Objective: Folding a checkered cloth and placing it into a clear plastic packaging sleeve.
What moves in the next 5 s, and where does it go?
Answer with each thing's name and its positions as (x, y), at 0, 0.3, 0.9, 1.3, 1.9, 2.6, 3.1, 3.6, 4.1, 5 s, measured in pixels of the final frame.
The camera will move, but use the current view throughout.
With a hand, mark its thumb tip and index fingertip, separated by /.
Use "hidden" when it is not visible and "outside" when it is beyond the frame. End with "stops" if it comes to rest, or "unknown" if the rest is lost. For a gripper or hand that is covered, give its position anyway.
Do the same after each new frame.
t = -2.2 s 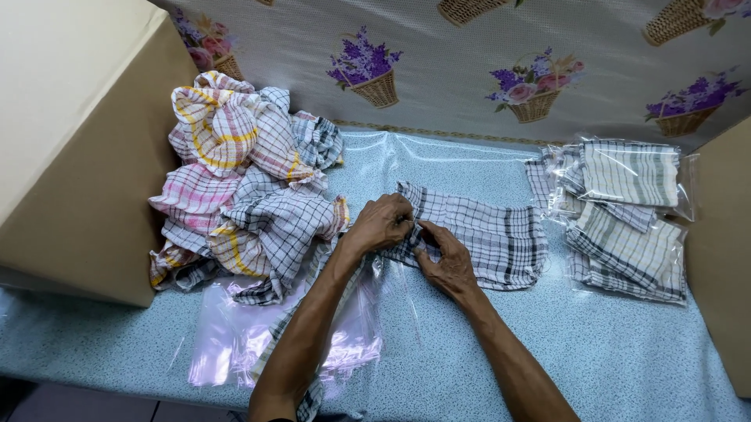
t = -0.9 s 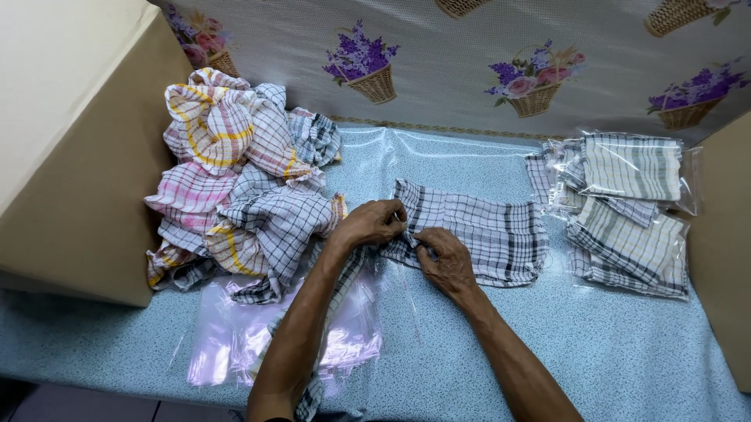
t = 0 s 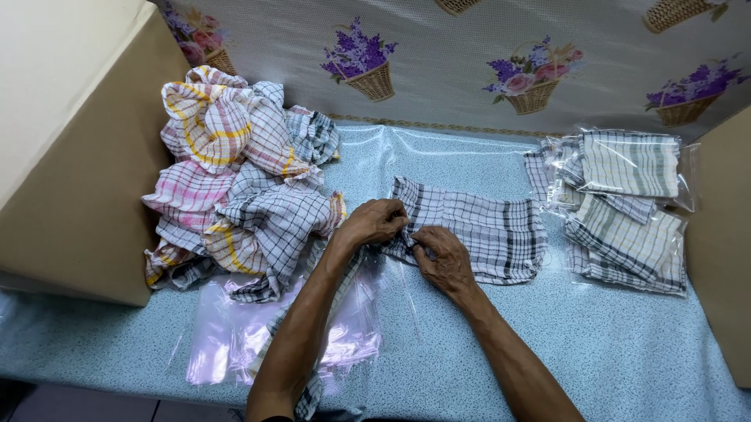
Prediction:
left hand: (406, 220)/(404, 223) (408, 208)/(408, 208) (398, 214)/(401, 205) stops

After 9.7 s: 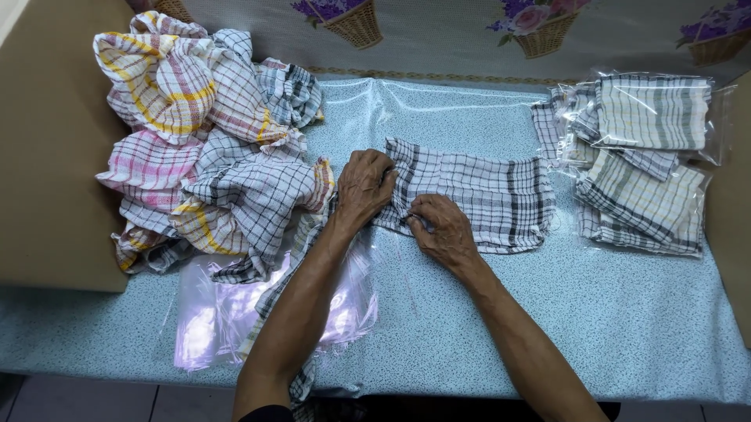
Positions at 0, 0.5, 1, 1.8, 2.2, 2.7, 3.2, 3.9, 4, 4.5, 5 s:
left hand: (392, 171)/(390, 172) (389, 168)/(390, 172) (384, 166)/(385, 162) (359, 71)/(373, 67) (404, 223)/(419, 184) (393, 191)/(400, 189) (396, 211)/(402, 199) (384, 231)/(396, 210) (382, 221)/(393, 204) (368, 226)/(370, 225) (375, 229)/(378, 228)
right hand: (414, 218)/(412, 217) (414, 217)/(411, 214) (413, 214)/(410, 212) (422, 201)/(420, 206) (423, 201)/(421, 206) (421, 202)/(418, 209) (417, 208)/(417, 213) (405, 221)/(401, 217) (404, 223)/(402, 218) (400, 235)/(398, 233) (433, 216)/(441, 194)

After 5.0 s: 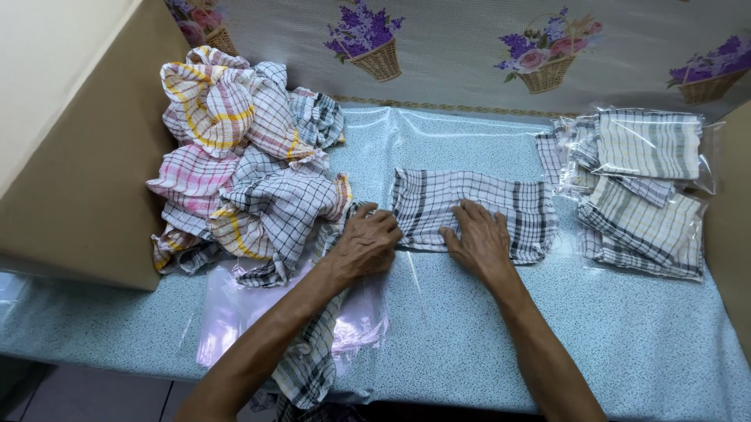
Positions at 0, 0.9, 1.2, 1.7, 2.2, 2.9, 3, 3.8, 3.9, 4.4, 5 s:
black and white checkered cloth: (473, 213) (456, 212) (443, 202) (445, 208) (446, 208) (442, 201) (441, 200) (440, 195) (440, 195) (448, 250) (443, 236)
left hand: (390, 240)/(393, 239) (459, 211)/(467, 178) (451, 204)/(427, 172) (460, 198)/(456, 172) (401, 269)/(409, 263) (404, 228)/(409, 220) (408, 235)/(412, 219) (395, 250)/(406, 243) (395, 248)/(402, 243) (426, 290)/(437, 291) (399, 217)/(401, 214)
right hand: (444, 229)/(452, 210) (485, 239)/(493, 218) (471, 263)/(474, 238) (472, 300)/(475, 271) (452, 296)/(457, 269) (487, 242)/(486, 232) (483, 244)/(484, 234) (465, 262)/(466, 243) (466, 261)/(465, 242) (520, 280)/(513, 278) (474, 211)/(472, 200)

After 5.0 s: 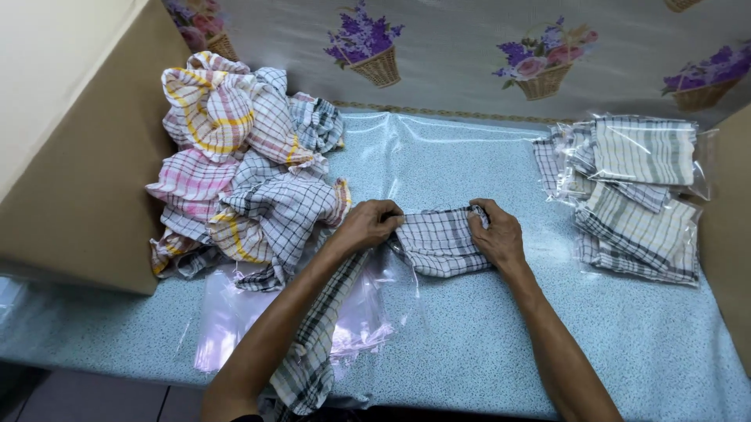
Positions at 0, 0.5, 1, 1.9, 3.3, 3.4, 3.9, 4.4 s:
black and white checkered cloth: (444, 240) (442, 240) (437, 237) (446, 228) (458, 230) (458, 230) (459, 231) (450, 230)
left hand: (400, 221)/(402, 218) (402, 221)/(405, 214) (391, 218)/(394, 213) (411, 239)/(414, 232) (412, 226)/(416, 199) (412, 226)/(416, 197) (407, 222)/(412, 199) (404, 214)/(410, 218)
right hand: (474, 216)/(472, 204) (478, 214)/(474, 204) (473, 211)/(478, 194) (451, 225)/(461, 203) (441, 233)/(443, 208) (441, 233)/(444, 208) (430, 244)/(437, 215) (442, 230)/(444, 214)

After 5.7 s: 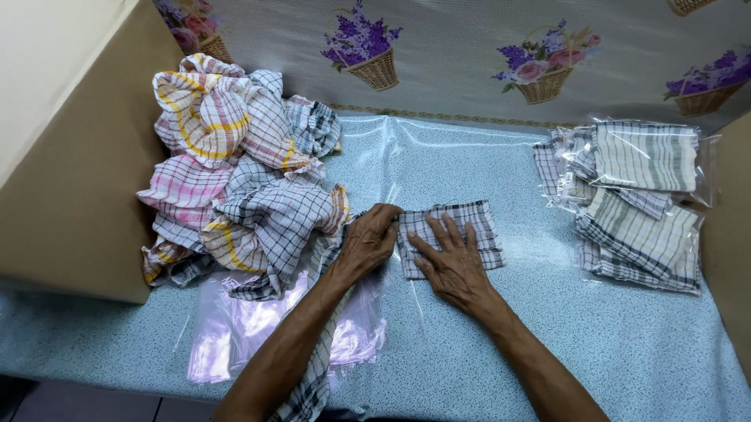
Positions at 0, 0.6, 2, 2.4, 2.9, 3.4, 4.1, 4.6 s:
clear plastic sleeve: (392, 294) (392, 294) (382, 288) (382, 287) (386, 288) (384, 289) (382, 275) (385, 272)
left hand: (393, 225)/(402, 215) (407, 239)/(409, 224) (391, 240)/(395, 227) (389, 237)/(388, 228) (390, 239)/(391, 229) (377, 249)/(383, 237) (376, 210)/(381, 205) (377, 201)/(381, 198)
right hand: (414, 259)/(406, 233) (436, 242)/(436, 218) (408, 273)/(406, 248) (410, 269)/(406, 244) (409, 271)/(406, 248) (400, 282)/(399, 253) (408, 281)/(410, 246) (409, 279)/(408, 255)

